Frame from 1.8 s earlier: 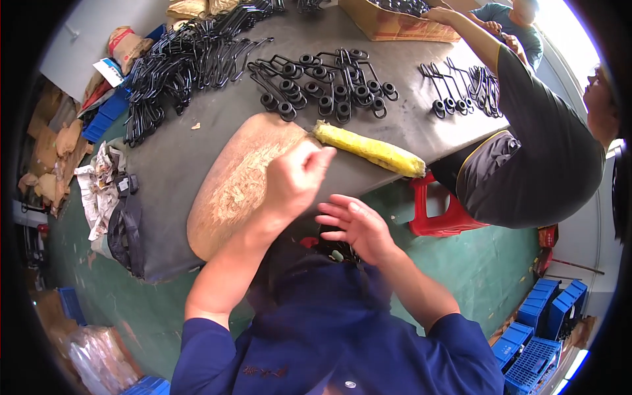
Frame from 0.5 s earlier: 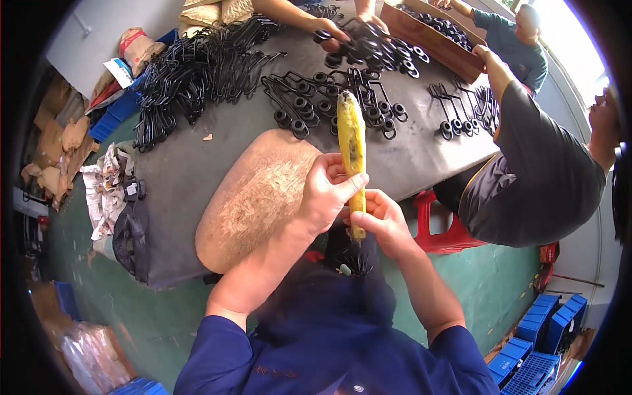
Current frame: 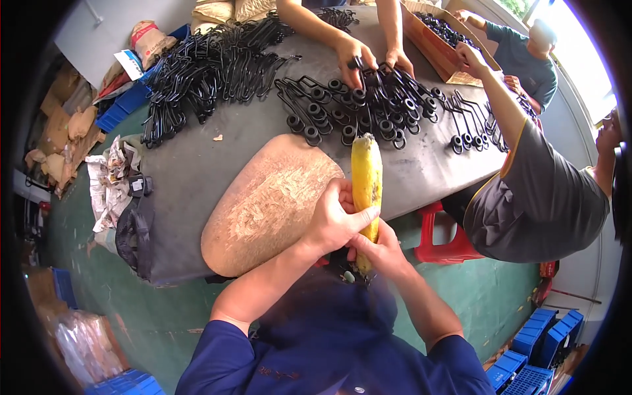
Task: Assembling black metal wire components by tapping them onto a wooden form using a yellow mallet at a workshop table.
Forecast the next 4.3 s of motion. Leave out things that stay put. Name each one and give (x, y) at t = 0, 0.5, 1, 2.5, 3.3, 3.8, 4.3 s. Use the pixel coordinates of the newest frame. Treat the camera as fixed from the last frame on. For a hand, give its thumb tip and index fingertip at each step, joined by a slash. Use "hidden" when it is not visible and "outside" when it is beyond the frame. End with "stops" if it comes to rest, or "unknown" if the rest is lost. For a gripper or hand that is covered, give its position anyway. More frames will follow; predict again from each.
yellow tape-wrapped mallet: (366, 202) (358, 207) (332, 198) (315, 216) (364, 213) (377, 230) (375, 222)
black wire component with two ring ends: (294, 109) (294, 109) (294, 109) (294, 109) (294, 109) (294, 115) (290, 149)
left hand: (373, 206)/(359, 190) (353, 187)/(350, 169) (329, 187)/(333, 170) (314, 197)/(315, 182) (326, 168)/(325, 157) (283, 90)/(284, 91) (291, 118)/(298, 124)
right hand: (350, 235)/(351, 226) (345, 241)/(345, 238) (328, 239)/(340, 217) (311, 248)/(306, 231) (351, 240)/(352, 238) (363, 255)/(364, 244) (361, 245)/(364, 241)

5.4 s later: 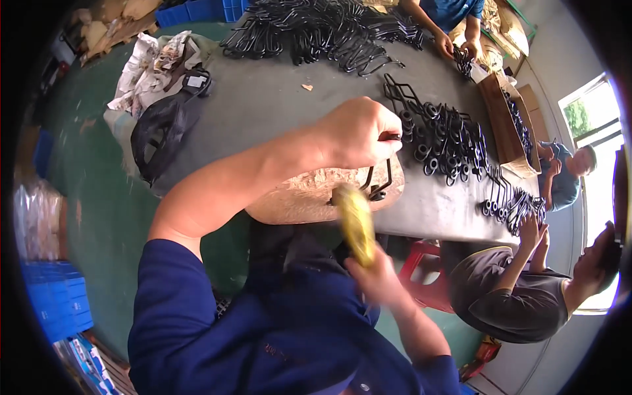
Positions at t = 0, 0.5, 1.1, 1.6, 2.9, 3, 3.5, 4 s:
yellow tape-wrapped mallet: (360, 237) (431, 222) (433, 215) (433, 213) (361, 246) (380, 239) (436, 212) (438, 214)
black wire component with two ring ends: (377, 170) (268, 111) (245, 116) stops
black wire component with two ring ends: (403, 117) (403, 117) (398, 111) (438, 142) (360, 156) (350, 142) (266, 101) (262, 104)
left hand: (393, 144)/(387, 142) (246, 69)/(243, 76) (394, 88)/(388, 91) (422, 124)/(417, 125) (372, 120)/(357, 127) (359, 103)/(352, 113) (241, 73)/(238, 82) (386, 87)/(378, 85)
right hand: (360, 261)/(366, 253) (410, 233)/(411, 233) (416, 218)/(414, 218) (415, 217)/(414, 216) (361, 276)/(369, 269) (375, 270)/(380, 262) (420, 221)/(421, 222) (423, 220)/(421, 222)

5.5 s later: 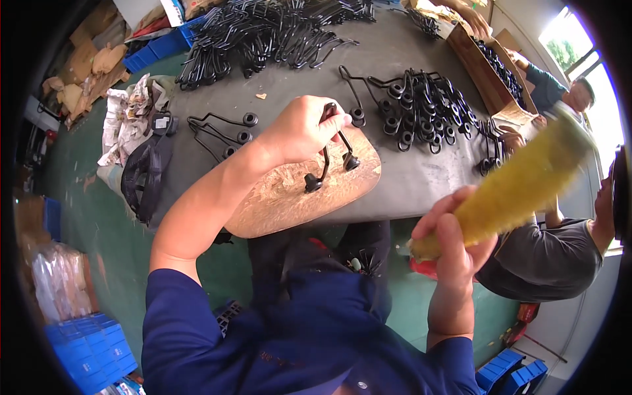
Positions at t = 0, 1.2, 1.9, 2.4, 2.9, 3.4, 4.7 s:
yellow tape-wrapped mallet: (504, 196) (420, 188) (419, 189) (419, 189) (466, 188) (419, 199) (429, 194)
black wire component with two ring ends: (333, 150) (241, 109) (232, 119) (232, 119) (232, 119) (232, 119) hidden
black wire component with two ring ends: (361, 94) (361, 94) (361, 94) (347, 117) (330, 170) (328, 163) hidden
left hand: (345, 117)/(341, 127) (225, 76)/(232, 80) (333, 69)/(329, 82) (362, 82)/(366, 81) (342, 141)/(344, 142) (340, 136)/(339, 139) (335, 52)/(323, 70)
right hand: (434, 212)/(440, 199) (403, 211)/(408, 205) (406, 203)/(406, 200) (404, 202)/(406, 201) (422, 216)/(427, 204) (374, 246)/(377, 242) (412, 205)/(413, 202)

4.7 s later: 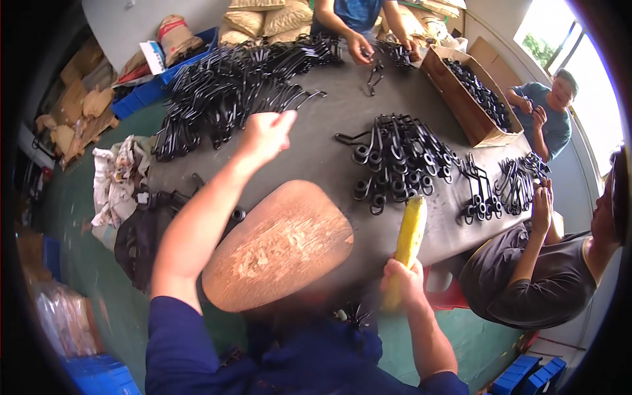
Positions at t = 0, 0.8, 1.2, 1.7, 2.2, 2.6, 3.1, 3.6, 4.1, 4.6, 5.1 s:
yellow tape-wrapped mallet: (407, 249) (402, 253) (400, 253) (409, 249) (404, 258) (337, 299) (310, 304) (322, 298) (401, 257) (412, 243) (410, 243)
black wire component with two ring ends: hidden hidden (373, 163) (396, 135) (277, 263) (277, 260) (273, 246) (269, 248) (195, 202) hidden hidden
black wire component with two ring ends: hidden hidden hidden hidden hidden hidden hidden hidden hidden (365, 154) (394, 117)
left hand: (292, 117)/(284, 137) (411, 156)/(408, 151) (375, 147)/(372, 138) (397, 108)/(379, 71) (279, 241)/(276, 231) (280, 236)/(278, 230) (268, 219)/(265, 219) (260, 214)/(257, 213) (167, 184)/(166, 183) (357, 124)/(348, 118) (395, 125)/(375, 93)
right hand: (389, 263)/(391, 258) (386, 269)/(385, 266) (384, 268)/(384, 262) (392, 260)/(390, 256) (383, 276)/(386, 266) (329, 321)/(335, 313) (308, 341)/(314, 332) (324, 326)/(329, 314) (382, 274)/(387, 272) (397, 253)/(394, 258) (393, 255)/(394, 257)

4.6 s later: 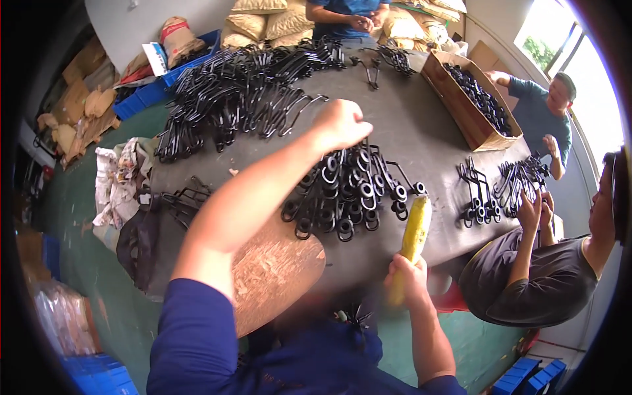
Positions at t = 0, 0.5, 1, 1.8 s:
yellow tape-wrapped mallet: (412, 245) (410, 246) (420, 255) (310, 303)
black wire component with two ring ends: (365, 158) (393, 122) (281, 260) (275, 242)
left hand: (357, 129)/(348, 123) (394, 130)/(374, 98) (283, 241)/(281, 237) (276, 222)/(270, 224)
right hand: (397, 255)/(394, 260) (393, 257)/(394, 259) (390, 276)/(393, 269) (313, 330)/(319, 325)

